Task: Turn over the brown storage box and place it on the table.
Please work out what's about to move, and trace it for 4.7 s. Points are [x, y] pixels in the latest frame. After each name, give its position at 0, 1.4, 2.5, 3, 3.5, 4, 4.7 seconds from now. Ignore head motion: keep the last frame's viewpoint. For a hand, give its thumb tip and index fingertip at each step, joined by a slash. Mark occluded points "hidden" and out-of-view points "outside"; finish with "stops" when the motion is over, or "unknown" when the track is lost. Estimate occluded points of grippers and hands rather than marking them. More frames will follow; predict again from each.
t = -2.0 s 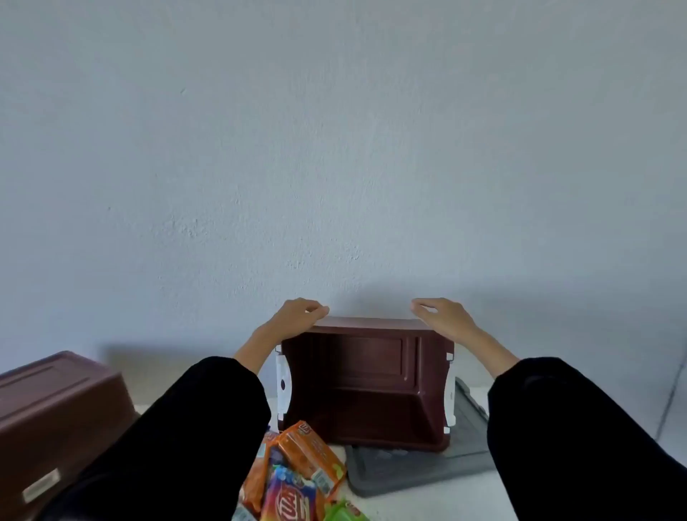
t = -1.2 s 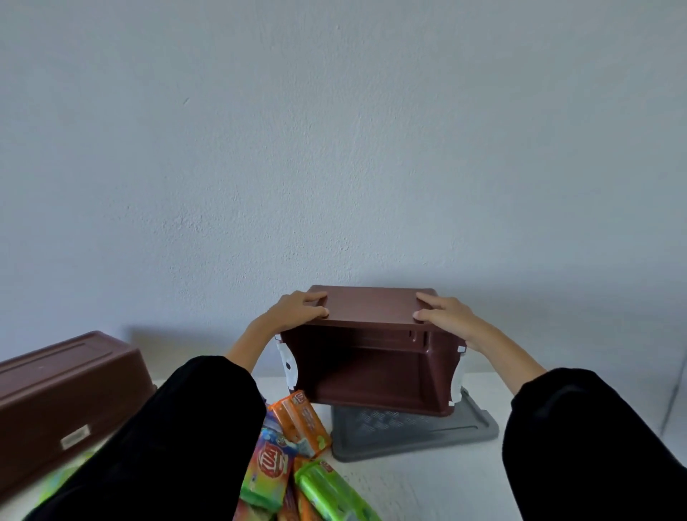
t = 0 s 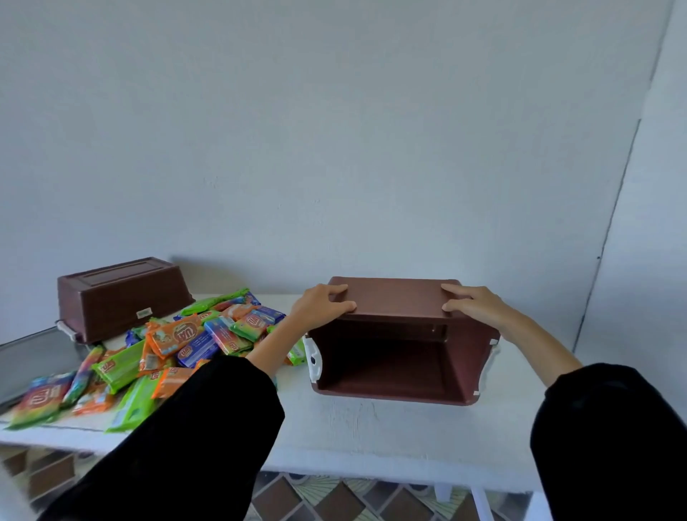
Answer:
brown storage box: [397, 342] [399, 363] [410, 383] [408, 378] [407, 378] [413, 367] [410, 358]
left hand: [355, 303]/[345, 283] [348, 359]/[327, 313] [338, 358]/[343, 318] [339, 343]/[335, 321] [348, 346]/[332, 318] [354, 335]/[345, 303] [357, 326]/[348, 297]
right hand: [440, 305]/[436, 283] [455, 369]/[483, 319] [464, 352]/[469, 322] [483, 329]/[479, 322] [457, 340]/[467, 317] [475, 339]/[478, 308] [474, 326]/[473, 299]

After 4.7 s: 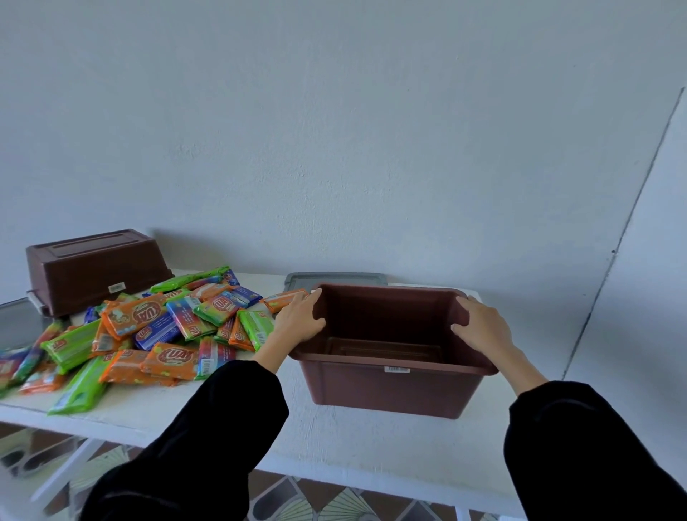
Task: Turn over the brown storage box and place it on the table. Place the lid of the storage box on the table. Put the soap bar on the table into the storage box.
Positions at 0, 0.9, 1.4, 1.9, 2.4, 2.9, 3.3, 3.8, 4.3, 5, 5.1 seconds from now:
brown storage box: [391, 350] [383, 334] stops
grey storage box lid: [336, 281] [336, 281] [340, 297] [346, 249] [396, 246] stops
left hand: [324, 317]/[319, 284] [310, 266]/[306, 259] [320, 281]/[304, 270] [323, 251]/[311, 220] [370, 252]/[366, 213] [365, 259]/[363, 220] [365, 260]/[364, 222] [336, 241]/[340, 214] [208, 255]/[212, 241] [148, 329]/[146, 298] [141, 328]/[141, 297]
right hand: [455, 324]/[458, 293] [373, 262]/[375, 250] [358, 289]/[374, 275] [376, 246]/[383, 213] [426, 250]/[442, 216] [427, 255]/[440, 221] [427, 254]/[439, 222] [418, 234]/[423, 208] [306, 238]/[308, 210] [197, 293]/[215, 280] [202, 300]/[222, 293]

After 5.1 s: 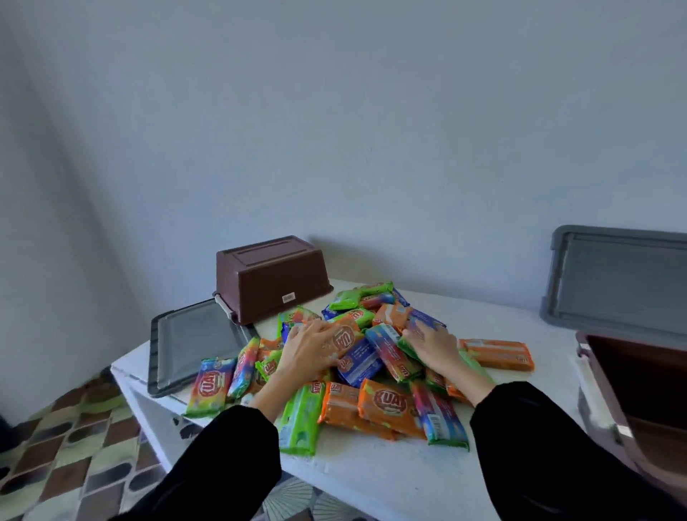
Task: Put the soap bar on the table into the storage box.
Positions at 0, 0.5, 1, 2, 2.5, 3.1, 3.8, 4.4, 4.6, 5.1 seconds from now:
orange soap bar: [337, 341] [324, 343] [332, 344] [684, 372] [662, 423] [660, 432] [653, 424] stops
rainbow soap bar: [414, 343] [410, 349] [413, 356] outside outside outside outside stops
left hand: [343, 358]/[338, 320] [333, 360]/[320, 325] [333, 359]/[330, 321] outside [661, 437]/[682, 402] [659, 443]/[679, 412] outside/[680, 384] [410, 326]/[402, 313] [350, 356]/[324, 320] [342, 348]/[304, 329]
right hand: [403, 331]/[415, 322] [396, 362]/[399, 347] [396, 371]/[412, 329] outside outside outside outside [461, 334]/[452, 309] [400, 364]/[402, 332] [377, 368]/[386, 328]

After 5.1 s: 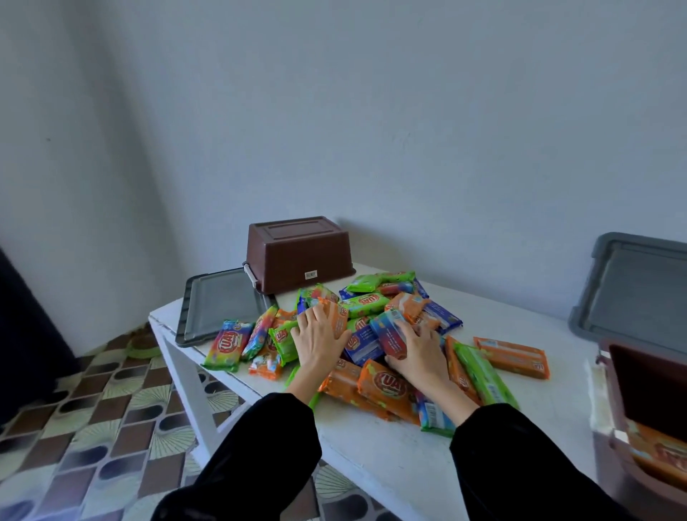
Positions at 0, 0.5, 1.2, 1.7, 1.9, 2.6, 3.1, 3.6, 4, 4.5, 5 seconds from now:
orange soap bar: [328, 320] [321, 318] [312, 330] [426, 285] [536, 308] outside outside outside outside [676, 448] [676, 448]
rainbow soap bar: [393, 335] [393, 333] [389, 332] [522, 291] [675, 326] outside outside outside outside outside outside
green soap bar: [485, 376] [485, 376] [485, 376] [485, 376] [485, 376] [485, 376] [485, 376] [485, 376] [485, 376] [485, 376] [467, 366]
left hand: [352, 327]/[318, 305] [346, 320]/[319, 292] [320, 342]/[319, 314] [433, 311]/[441, 264] [553, 334]/[571, 286] outside [683, 466]/outside [676, 469]/outside outside [537, 318]/[539, 304] [389, 406]/[396, 361]
right hand: [383, 352]/[398, 315] [390, 354]/[391, 313] [383, 351]/[382, 312] [515, 307]/[502, 269] [664, 347]/[633, 298] outside outside outside outside [611, 347]/[610, 309] [444, 363]/[455, 339]

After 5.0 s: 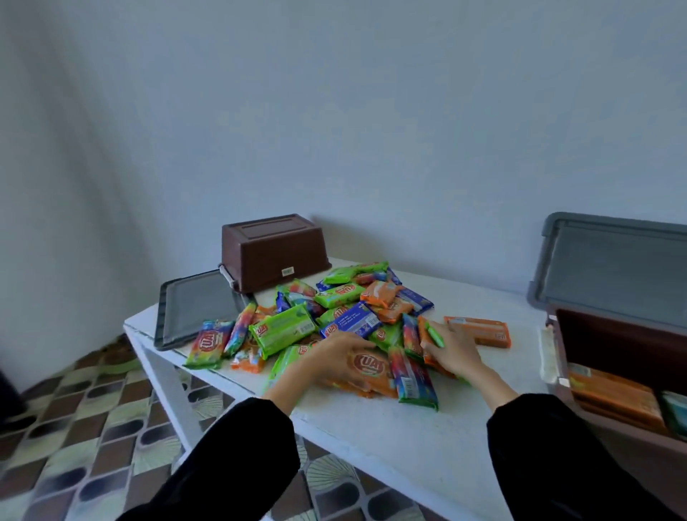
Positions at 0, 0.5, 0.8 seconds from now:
orange soap bar: [367, 368] [345, 367] [350, 363]
green soap bar: [438, 342] [447, 361] [447, 364]
left hand: [369, 383]/[373, 343] [338, 384]/[352, 349] [351, 380]/[366, 347]
right hand: [417, 341]/[426, 318] [435, 366]/[433, 329] [431, 365]/[429, 323]

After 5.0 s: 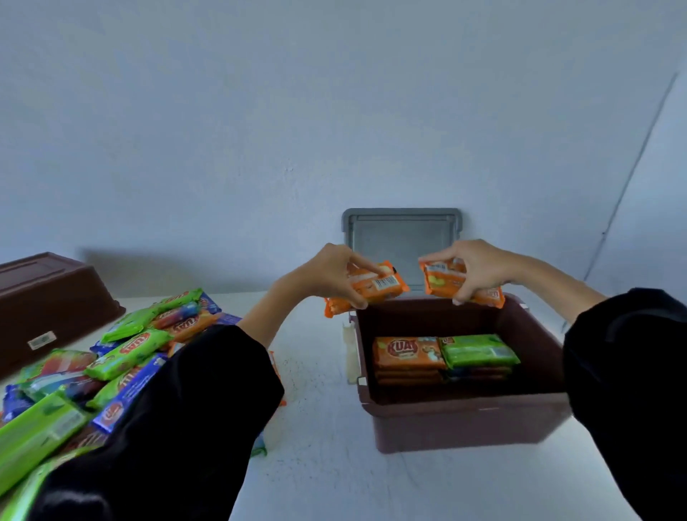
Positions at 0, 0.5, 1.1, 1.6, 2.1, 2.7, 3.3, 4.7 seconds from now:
orange soap bar: [365, 289] [413, 346] [418, 347] [412, 345] [412, 345] [412, 345] hidden hidden
orange soap bar: [462, 283] [480, 335] [471, 342] [469, 342] [469, 342] [469, 342] [469, 342] hidden
blue soap bar: [131, 391] [131, 391] [131, 391] [131, 391] [131, 391] [145, 387] [212, 320] [426, 336]
orange soap bar: [261, 373] [261, 373] [261, 373] [261, 373] [261, 373] [261, 376] [313, 291] [470, 334]
left hand: [370, 305]/[383, 272] [411, 360]/[436, 334] [414, 364]/[433, 324] [428, 341]/[421, 320] [221, 327]/[220, 307] [172, 401]/[157, 350] [237, 329]/[234, 278] [422, 347]/[429, 319]
right hand: [451, 305]/[416, 259] [480, 354]/[451, 312] [469, 355]/[455, 324] [455, 354]/[443, 308] [267, 316]/[267, 281] [236, 380]/[247, 349] [291, 294]/[291, 258] [471, 348]/[453, 319]

